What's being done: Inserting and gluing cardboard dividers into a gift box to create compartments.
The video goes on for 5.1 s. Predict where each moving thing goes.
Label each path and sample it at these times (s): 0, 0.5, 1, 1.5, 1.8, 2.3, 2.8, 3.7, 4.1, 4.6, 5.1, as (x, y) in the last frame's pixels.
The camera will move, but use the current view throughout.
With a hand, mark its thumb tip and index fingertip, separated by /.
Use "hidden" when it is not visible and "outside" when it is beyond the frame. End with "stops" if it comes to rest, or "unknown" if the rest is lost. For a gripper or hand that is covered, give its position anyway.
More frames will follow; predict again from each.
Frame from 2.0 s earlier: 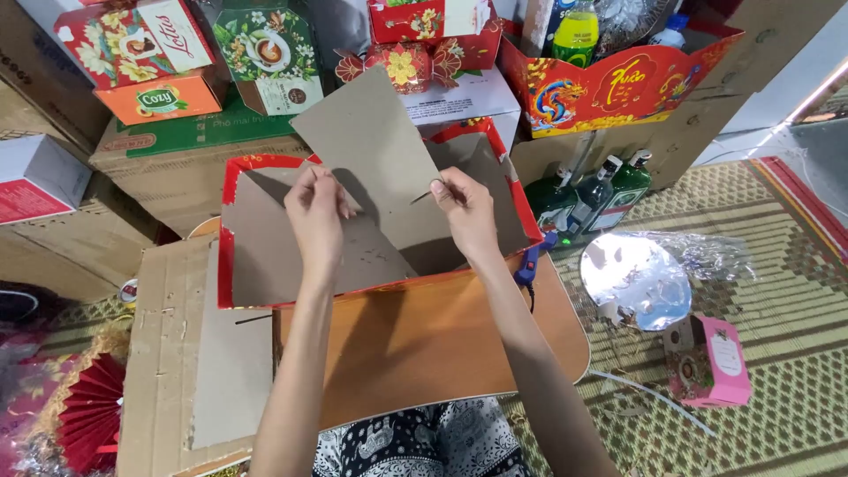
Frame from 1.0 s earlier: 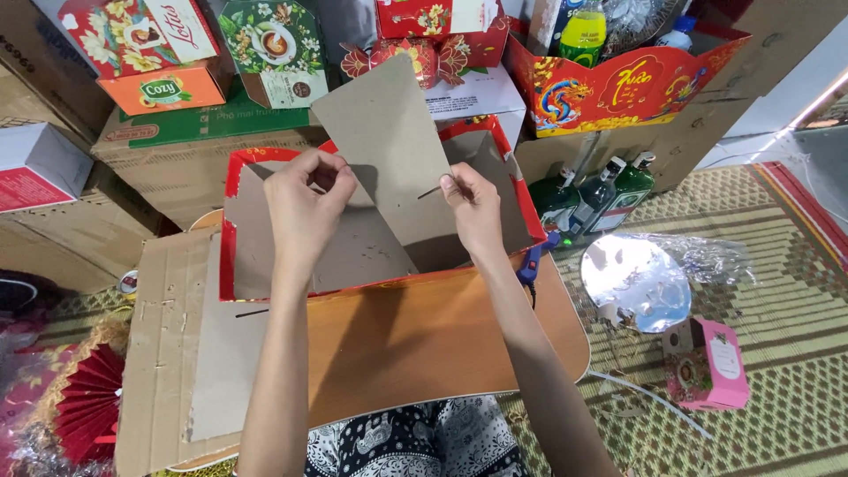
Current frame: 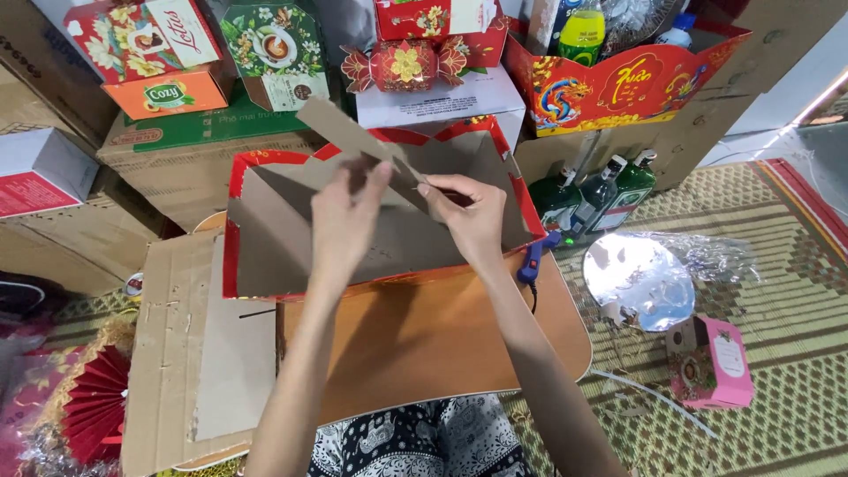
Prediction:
slotted cardboard divider: (378, 162) (402, 150) (410, 157) (407, 159) (408, 157) (408, 158) (410, 158) (423, 153) (416, 154) (414, 155) (409, 161)
left hand: (385, 161)/(371, 164) (388, 176)/(379, 194) (387, 179)/(371, 193) (371, 176)/(360, 201) (356, 179)/(372, 194) (380, 172)/(369, 169) (369, 170)/(366, 179) (370, 179)/(368, 159) (394, 189)/(388, 198) (373, 159)/(364, 137) (358, 163)/(365, 172)
right hand: (421, 190)/(422, 186) (423, 178)/(464, 130) (441, 180)/(438, 175) (444, 183)/(439, 174) (445, 181)/(440, 172) (446, 180)/(443, 176) (444, 182)/(440, 176) (452, 176)/(449, 176) (448, 179)/(443, 175) (448, 180)/(443, 177) (443, 184)/(438, 181)

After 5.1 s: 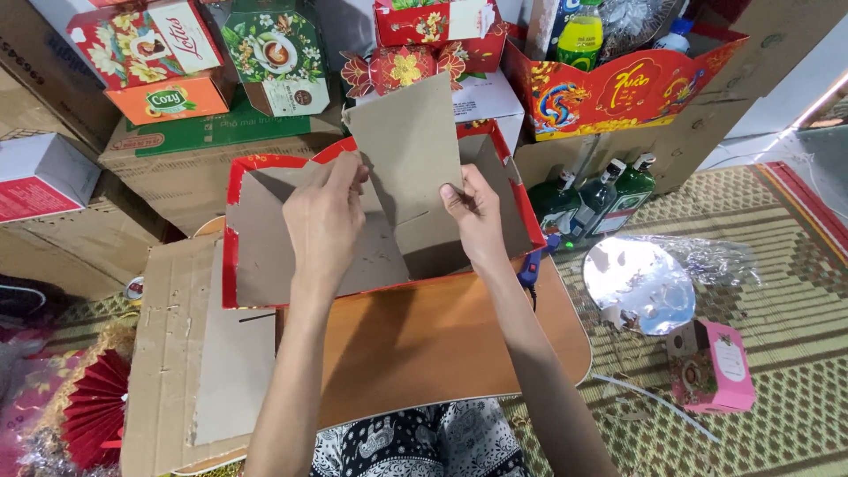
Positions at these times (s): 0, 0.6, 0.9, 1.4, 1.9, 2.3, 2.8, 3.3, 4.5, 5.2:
left hand: (357, 167)/(365, 175) (328, 160)/(353, 173) (355, 162)/(356, 177) (351, 175)/(353, 191) (342, 175)/(347, 180) (349, 171)/(344, 182) (326, 153)/(333, 173) (334, 143)/(335, 154) (288, 146)/(294, 157) (341, 121)/(352, 133)

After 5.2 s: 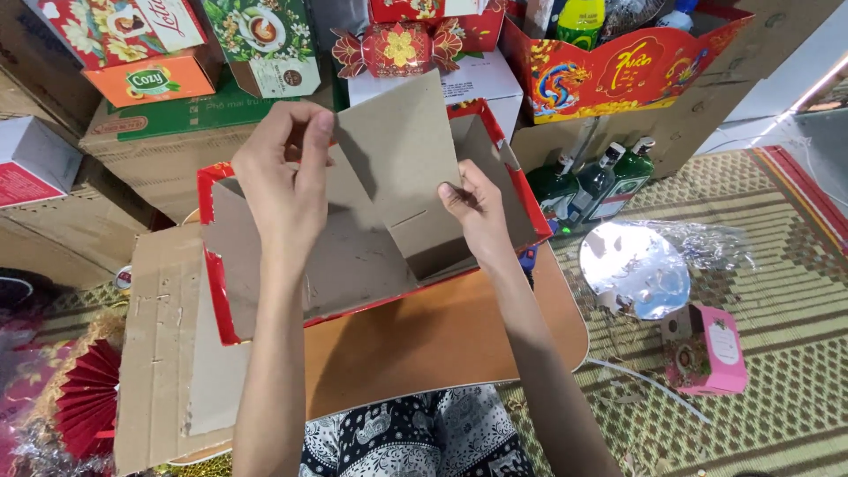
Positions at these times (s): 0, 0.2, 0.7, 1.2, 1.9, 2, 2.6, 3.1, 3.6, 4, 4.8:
slotted cardboard divider: (403, 166) (413, 163) (488, 148) (463, 140) (468, 134) (467, 135) (511, 132) (517, 171) (406, 176) (410, 328) (389, 366)
left hand: (324, 110)/(337, 124) (325, 116)/(339, 131) (359, 168)/(369, 187) (316, 139)/(312, 159) (350, 198)/(353, 209) (328, 189)/(345, 197) (303, 193)/(308, 162) (313, 241)/(351, 165) (252, 214)/(245, 199) (282, 348)/(273, 371) (233, 358)/(185, 349)
right hand: (443, 186)/(440, 187) (449, 184)/(451, 186) (523, 161)/(521, 151) (501, 143)/(482, 144) (505, 142)/(477, 137) (500, 144)/(474, 140) (514, 147)/(516, 160) (547, 166)/(565, 182) (599, 138)/(579, 155) (538, 276)/(528, 265) (485, 299)/(482, 291)

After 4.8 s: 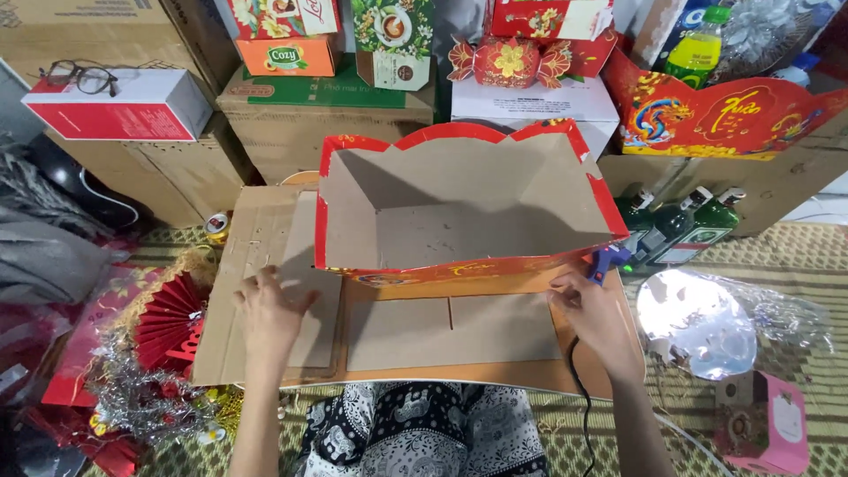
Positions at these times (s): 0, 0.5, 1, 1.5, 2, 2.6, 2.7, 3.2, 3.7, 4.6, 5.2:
slotted cardboard divider: (309, 281) (325, 262) (281, 193) (490, 65) (592, 73) (619, 97) (621, 99) (620, 101) (615, 100) (615, 101) (597, 141)
left hand: (315, 292)/(278, 275) (325, 267)/(272, 253) (225, 232)/(211, 227) (410, 122)/(399, 112) (431, 113)/(487, 149) (475, 174)/(470, 175) (474, 175)/(471, 169) (464, 166)/(468, 174) (446, 161)/(457, 178) (466, 159)/(468, 170) (397, 138)/(415, 154)
right hand: (551, 297)/(549, 290) (533, 277)/(529, 266) (548, 274)/(543, 283) (515, 184)/(503, 173) (534, 143)/(529, 139) (554, 153)/(550, 156) (557, 153)/(553, 158) (553, 157)/(550, 162) (541, 160)/(535, 164) (548, 162)/(541, 165) (504, 189)/(519, 175)

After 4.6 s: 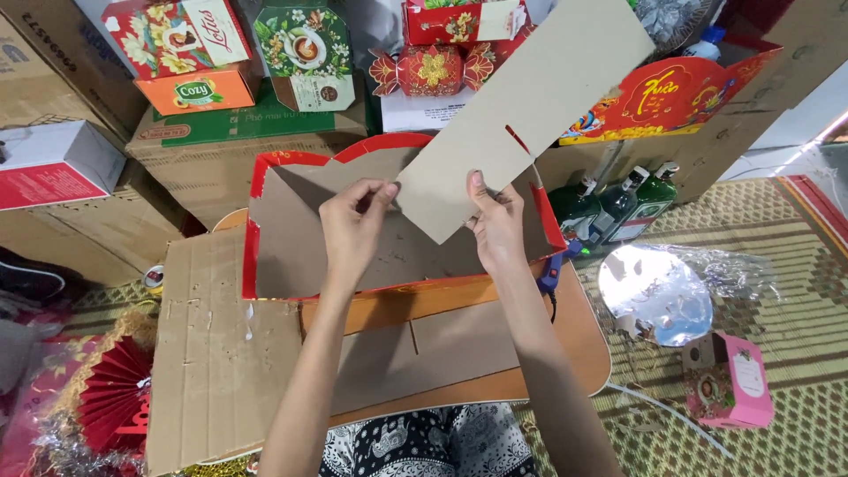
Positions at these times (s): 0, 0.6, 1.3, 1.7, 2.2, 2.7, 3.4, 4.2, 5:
slotted cardboard divider: (514, 117) (508, 156) (536, 127) (511, 119) (507, 118) (504, 121) (481, 125) (478, 126) (473, 128)
left hand: (393, 185)/(396, 196) (319, 172)/(341, 185) (343, 188)/(376, 198) (344, 185)/(370, 181) (407, 188)/(397, 177) (395, 179)/(392, 181) (371, 172)/(374, 182) (402, 191)/(392, 184) (393, 186)/(395, 194)
right hand: (476, 174)/(471, 176) (438, 207)/(451, 190) (475, 170)/(478, 166) (473, 175)/(477, 171) (464, 177)/(471, 175) (462, 177)/(470, 175) (456, 186)/(462, 178) (448, 190)/(456, 173) (448, 194)/(454, 173)

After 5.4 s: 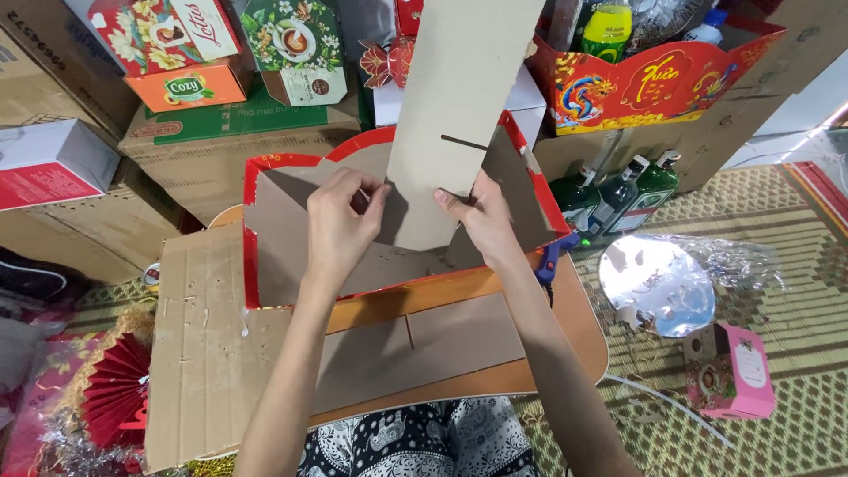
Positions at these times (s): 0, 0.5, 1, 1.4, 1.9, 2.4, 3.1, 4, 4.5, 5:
slotted cardboard divider: (453, 119) (456, 116) (436, 107) (428, 116) (371, 135) (378, 140) (376, 144) (370, 146) (373, 148) (366, 151)
left hand: (382, 188)/(379, 194) (379, 185)/(380, 190) (366, 179)/(361, 191) (389, 181)/(385, 186) (321, 150)/(329, 152) (331, 157)/(342, 167) (311, 146)/(324, 158) (271, 137)/(301, 138) (277, 124)/(295, 135) (268, 136)/(285, 146)

